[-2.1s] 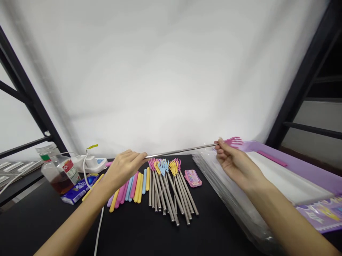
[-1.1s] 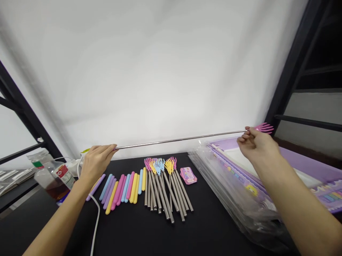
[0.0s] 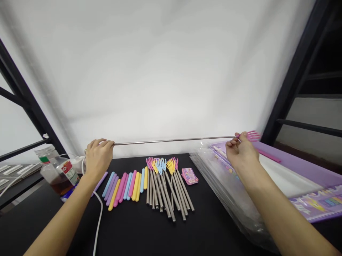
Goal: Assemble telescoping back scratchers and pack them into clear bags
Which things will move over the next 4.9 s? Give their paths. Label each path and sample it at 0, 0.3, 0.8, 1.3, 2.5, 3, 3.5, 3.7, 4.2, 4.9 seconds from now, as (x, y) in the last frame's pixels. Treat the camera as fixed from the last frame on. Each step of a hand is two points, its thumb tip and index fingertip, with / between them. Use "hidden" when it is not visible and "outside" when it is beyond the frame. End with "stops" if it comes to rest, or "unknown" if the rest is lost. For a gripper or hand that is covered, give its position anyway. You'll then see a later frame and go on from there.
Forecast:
pink telescoping back scratcher: (174, 140) (174, 142) (169, 150) (171, 151) (165, 156) (172, 161) (176, 167) (178, 168) (177, 174) (179, 164)
clear plastic bag: hidden hidden hidden hidden hidden hidden hidden hidden (227, 177) (187, 195)
left hand: (113, 145)/(115, 146) (118, 146)/(121, 144) (155, 155)/(158, 152) (163, 155)/(165, 151) (163, 159)/(162, 159) (173, 164)/(176, 169) (180, 170)/(180, 171) (181, 171)/(182, 175) (183, 172)/(183, 179) (178, 163)/(184, 171)
right hand: (240, 135)/(238, 136) (237, 134)/(236, 135) (200, 135)/(203, 136) (189, 139)/(191, 142) (174, 150)/(179, 154) (185, 150)/(182, 148) (223, 167)/(217, 164) (221, 162)/(218, 160) (222, 160)/(217, 156) (179, 157)/(177, 158)

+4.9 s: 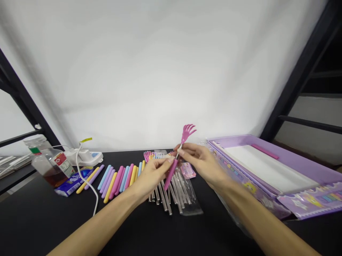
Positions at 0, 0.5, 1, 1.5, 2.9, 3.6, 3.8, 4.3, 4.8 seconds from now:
pink telescoping back scratcher: (177, 157) (189, 170) (188, 167) (174, 164) (155, 157) (163, 160) (165, 156) (245, 133) (248, 168)
clear plastic bag: (184, 188) (154, 160) (150, 155) (149, 155) (151, 152) (159, 155) (160, 151) (242, 131) (247, 167)
left hand: (176, 157)/(182, 165) (155, 148)/(144, 138) (152, 147)/(140, 138) (163, 154)/(158, 144) (165, 161)/(159, 156) (163, 157)/(156, 145) (163, 155)/(155, 141) (209, 154)/(210, 150) (244, 171)/(241, 160)
right hand: (177, 151)/(175, 151) (187, 177)/(183, 171) (190, 171)/(181, 169) (176, 171)/(185, 163) (172, 169)/(173, 173) (174, 174)/(179, 172) (177, 165)/(178, 164) (262, 141)/(257, 142) (273, 179)/(255, 170)

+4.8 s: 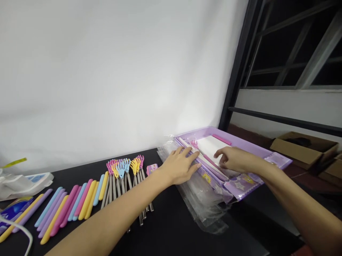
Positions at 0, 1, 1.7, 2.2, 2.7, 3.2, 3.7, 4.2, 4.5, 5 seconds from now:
telescoping metal rod with pink claw: (146, 183) (146, 183) (146, 183) (146, 183) (146, 183) (146, 183) (145, 184) (144, 174) (133, 171) (140, 158)
pink handle grip: (83, 198) (83, 198) hidden hidden hidden hidden (80, 196) (79, 190) (91, 191) (105, 186)
left hand: (201, 165)/(200, 153) (200, 167)/(199, 152) (139, 171)/(145, 165) (106, 184)/(114, 180) (100, 180)/(111, 176) (88, 187)/(92, 190) (79, 198)/(84, 190) (81, 189)/(84, 177) (93, 189)/(92, 175) (111, 185)/(113, 164)
right hand: (225, 166)/(214, 159) (206, 158)/(202, 154) (148, 150)/(146, 147) (144, 170)/(140, 169) (148, 184)/(147, 179) (148, 184)/(147, 179) (147, 183)/(147, 178) (148, 175)/(148, 170) (132, 172)/(137, 161) (139, 148)/(141, 154)

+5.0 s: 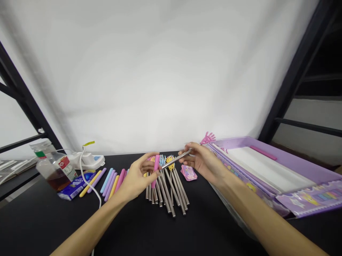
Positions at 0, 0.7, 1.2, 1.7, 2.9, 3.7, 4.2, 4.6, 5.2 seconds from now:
telescoping metal rod with pink claw: (187, 153) (193, 151) (194, 153) (194, 154) (196, 151) (180, 150) (176, 155) (174, 159) (180, 144)
pink handle grip: (156, 171) (152, 169) (152, 171) (151, 168) (151, 168) (145, 161) (153, 163) (157, 167) (124, 155)
left hand: (163, 171)/(159, 155) (161, 165)/(165, 163) (162, 168)/(163, 169) (160, 165)/(163, 165) (161, 166)/(164, 164) (150, 163)/(152, 158) (161, 163)/(162, 162) (168, 164)/(168, 168) (143, 154)/(145, 153)
right hand: (186, 145)/(187, 150) (190, 138)/(189, 152) (188, 141)/(182, 156) (188, 143)/(180, 158) (192, 140)/(183, 154) (192, 144)/(194, 147) (184, 150)/(186, 155) (181, 155)/(181, 158) (199, 135)/(203, 138)

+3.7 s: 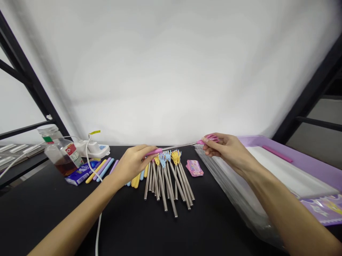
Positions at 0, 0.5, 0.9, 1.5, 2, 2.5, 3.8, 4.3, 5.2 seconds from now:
telescoping metal rod with pink claw: (187, 145) (183, 150) (182, 154) (188, 138) (201, 135) (185, 141) (174, 145) (190, 129) (175, 138)
pink handle grip: (151, 153) (159, 156) (163, 160) (130, 146) (111, 138) (134, 151) (147, 148) (100, 134) (143, 142)
left hand: (156, 156)/(158, 151) (167, 157)/(167, 156) (174, 158)/(173, 162) (149, 146)/(150, 145) (125, 139)/(126, 140) (158, 148)/(161, 145) (169, 146)/(169, 144) (117, 132)/(118, 133) (162, 142)/(163, 140)
right hand: (201, 139)/(202, 142) (193, 145)/(194, 150) (191, 149)/(189, 153) (210, 130)/(214, 134) (267, 125)/(258, 130) (202, 131)/(201, 135) (180, 141)/(182, 143) (253, 121)/(257, 121) (188, 133)/(189, 136)

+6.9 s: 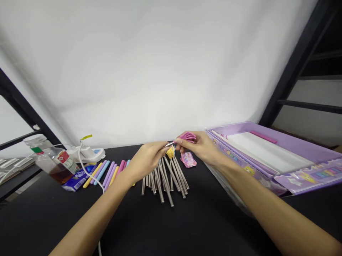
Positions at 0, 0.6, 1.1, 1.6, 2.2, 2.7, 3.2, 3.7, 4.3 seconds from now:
telescoping metal rod with pink claw: (171, 144) (168, 145) (169, 144) (178, 148) (178, 147) (177, 148) (173, 137) (174, 138) (173, 149)
pink handle grip: (157, 149) (153, 151) (156, 153) (163, 157) (163, 157) (164, 158) (164, 162) (165, 161) (196, 162)
clear plastic bag: hidden hidden hidden hidden hidden (229, 161) (212, 164) (189, 170) (161, 124)
left hand: (168, 148)/(171, 147) (162, 151)/(163, 145) (163, 151)/(164, 147) (172, 156)/(172, 153) (172, 156)/(172, 152) (171, 156)/(172, 155) (172, 147)/(175, 149) (173, 149)/(176, 151) (153, 141)/(148, 135)
right hand: (174, 140)/(176, 144) (175, 140)/(177, 142) (186, 130)/(188, 131) (215, 151)/(212, 145) (220, 149)/(212, 145) (222, 147)/(216, 145) (191, 136)/(187, 135) (168, 144)/(165, 148) (173, 153)/(171, 151)

